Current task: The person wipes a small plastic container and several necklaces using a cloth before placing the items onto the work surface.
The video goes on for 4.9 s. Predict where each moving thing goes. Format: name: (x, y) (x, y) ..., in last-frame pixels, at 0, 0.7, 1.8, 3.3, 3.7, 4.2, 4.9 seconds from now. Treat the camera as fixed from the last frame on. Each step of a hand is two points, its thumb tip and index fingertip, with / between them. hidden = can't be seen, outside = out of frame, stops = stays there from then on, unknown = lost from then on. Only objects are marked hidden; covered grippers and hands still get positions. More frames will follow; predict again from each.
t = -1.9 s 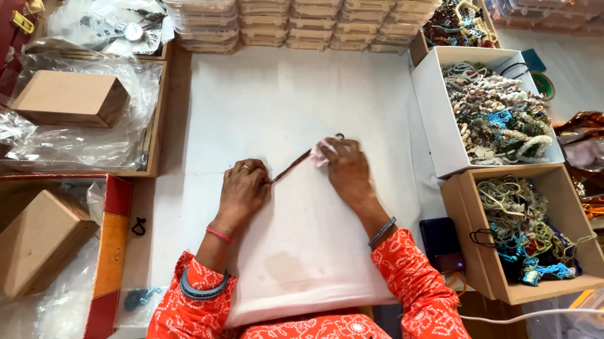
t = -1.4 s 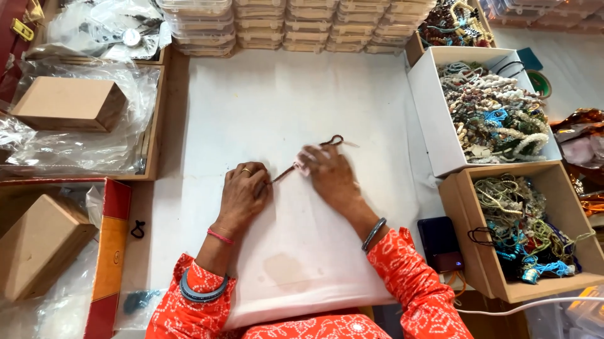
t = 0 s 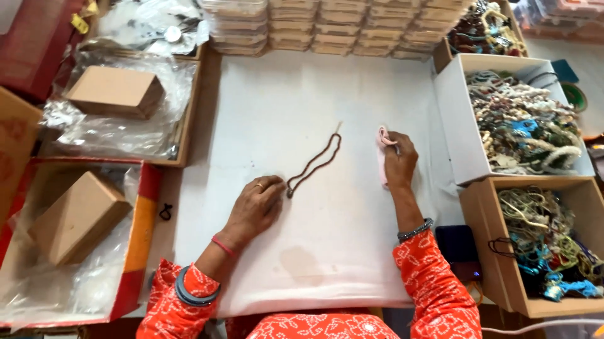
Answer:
dark red beaded necklace: (314, 165) (328, 167) (347, 152) (321, 173) (309, 179) (345, 158) (341, 158)
pink cloth: (383, 151) (358, 151) (319, 177) (357, 161) (326, 178) (315, 188) (317, 185)
left hand: (278, 199)/(283, 189) (288, 209)/(292, 189) (295, 208)/(293, 189) (291, 203)/(293, 191) (289, 203)/(292, 192) stops
right hand: (389, 144)/(388, 134) (367, 158)/(356, 144) (320, 182)/(312, 174) (366, 164)/(356, 156) (336, 179)/(324, 172) (320, 189)/(307, 184) (321, 191)/(311, 181)

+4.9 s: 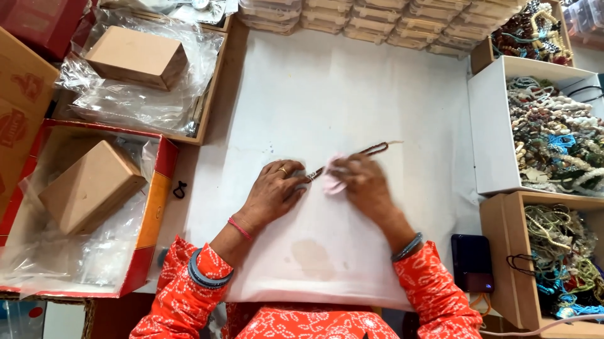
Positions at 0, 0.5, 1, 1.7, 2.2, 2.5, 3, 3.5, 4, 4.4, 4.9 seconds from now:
dark red beaded necklace: (363, 153) (351, 161) (361, 152) (348, 158) (359, 156) (360, 156) (353, 154) (352, 155) (354, 155) (358, 155) (362, 145)
pink cloth: (334, 177) (410, 150) (412, 148) (423, 155) stops
left hand: (302, 191)/(307, 180) (314, 183)/(308, 179) (339, 156)/(338, 154) (324, 154)/(326, 144) (359, 154)/(352, 151) (357, 156)/(353, 153) (359, 154)/(356, 152) (359, 158)/(355, 155) (359, 157)/(357, 154) (360, 156)/(358, 152) (331, 139)/(333, 134)
right hand: (338, 184)/(329, 173) (421, 150)/(416, 136) (421, 150)/(415, 138) (372, 150)/(372, 141) (364, 155)/(365, 151) (367, 154)/(367, 149) (368, 156)/(368, 149) (366, 153)/(366, 151) (369, 153)/(369, 153) (361, 158)/(362, 150) (399, 136)/(397, 134)

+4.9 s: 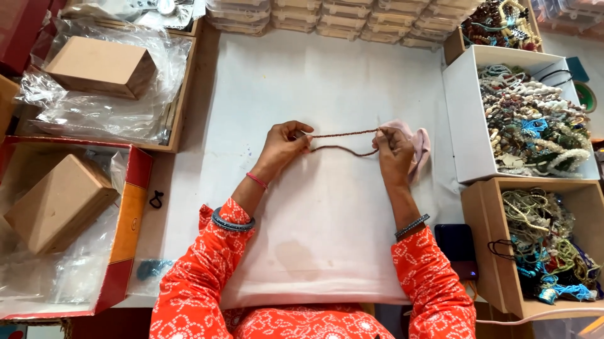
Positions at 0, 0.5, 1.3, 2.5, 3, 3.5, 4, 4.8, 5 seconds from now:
dark red beaded necklace: (343, 142) (338, 142) (332, 141) (328, 154) (322, 150) (303, 153) (312, 159) (310, 167) (324, 163)
pink cloth: (412, 146) (404, 143) (330, 157) (378, 141) (435, 148) stops
left hand: (311, 138)/(313, 134) (301, 156)/(305, 141) (291, 172)/(301, 165) (291, 170)/(300, 166) (267, 137)/(268, 137) (263, 136)/(268, 136) (301, 170)/(310, 142) (290, 151)/(306, 144) (297, 157)/(304, 148)
right hand: (381, 132)/(378, 130) (390, 160)/(411, 140) (341, 169)/(328, 157) (387, 151)/(379, 139) (371, 146)/(369, 136) (324, 158)/(326, 153) (322, 161)/(324, 158) (328, 167)/(328, 162) (349, 151)/(352, 147)

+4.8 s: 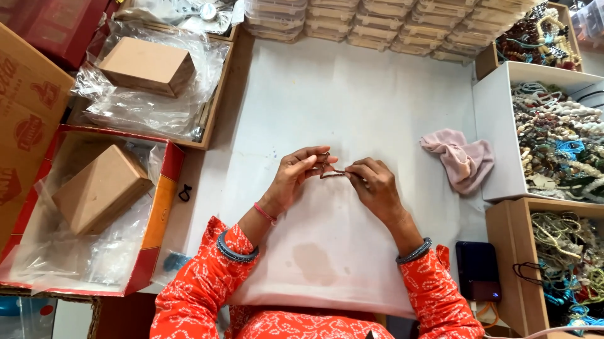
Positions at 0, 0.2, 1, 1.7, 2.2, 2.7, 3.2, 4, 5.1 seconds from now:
dark red beaded necklace: (330, 172) (345, 169) (330, 172) (328, 171) (336, 173) (324, 161) (333, 171) (330, 171) (331, 178)
left hand: (312, 155)/(328, 149) (319, 162)/(326, 153) (320, 162)/(331, 156) (312, 156)/(326, 155) (335, 182)/(338, 173) (315, 160)/(328, 159) (334, 184)/(336, 167) (328, 175)/(334, 172) (330, 186)/(332, 183)
right hand: (349, 173)/(349, 168) (371, 159)/(375, 154) (342, 181)/(337, 173) (343, 176)/(344, 164) (343, 175)/(342, 166) (339, 180)/(338, 171) (340, 176)/(340, 169) (336, 178)/(334, 171) (337, 182)/(333, 176)

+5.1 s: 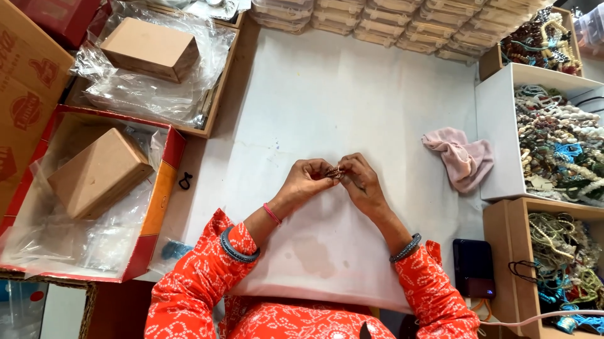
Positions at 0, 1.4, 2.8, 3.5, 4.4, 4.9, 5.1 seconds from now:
dark red beaded necklace: (335, 172) (363, 152) hidden (372, 146) stops
small empty clear plastic pouch: hidden hidden hidden hidden (343, 146) (361, 156) (369, 144)
left hand: (335, 180)/(336, 177) (350, 150)/(351, 146) (334, 178)/(338, 171) (96, 250)/(77, 243) (320, 131)/(325, 130) (346, 153)/(347, 144) (289, 220)/(293, 201)
right hand: (342, 177)/(338, 170) (367, 151)/(371, 148) (354, 155)/(348, 144) (385, 141)/(387, 135) (410, 144)/(410, 141) (376, 155)/(374, 138) (384, 142)/(382, 127)

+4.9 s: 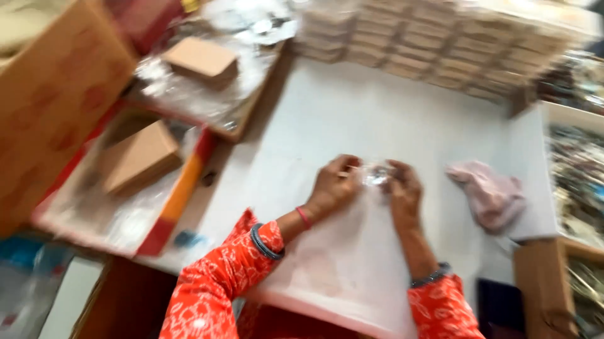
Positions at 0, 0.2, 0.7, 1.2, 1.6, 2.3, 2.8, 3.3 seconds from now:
small empty clear plastic pouch: (374, 176) (385, 168) (379, 172) (377, 172) (376, 169) (358, 175) (362, 165) (366, 173)
small clear pouch with blue beads: (188, 240) (188, 240) (204, 238) (262, 161) (263, 157) (263, 148) stops
left hand: (357, 169)/(360, 161) (290, 213)/(296, 195) (190, 244)/(198, 216) (268, 163)/(257, 165) (288, 131)/(284, 118) (351, 161)/(357, 170) (349, 160)/(350, 139) (373, 187)/(369, 146)
right hand: (391, 178)/(390, 162) (400, 167)/(399, 153) (391, 167)/(393, 155) (388, 167)/(391, 156) (384, 168)/(388, 154) (372, 173)/(382, 154) (372, 174)/(384, 151) (385, 169)/(384, 155)

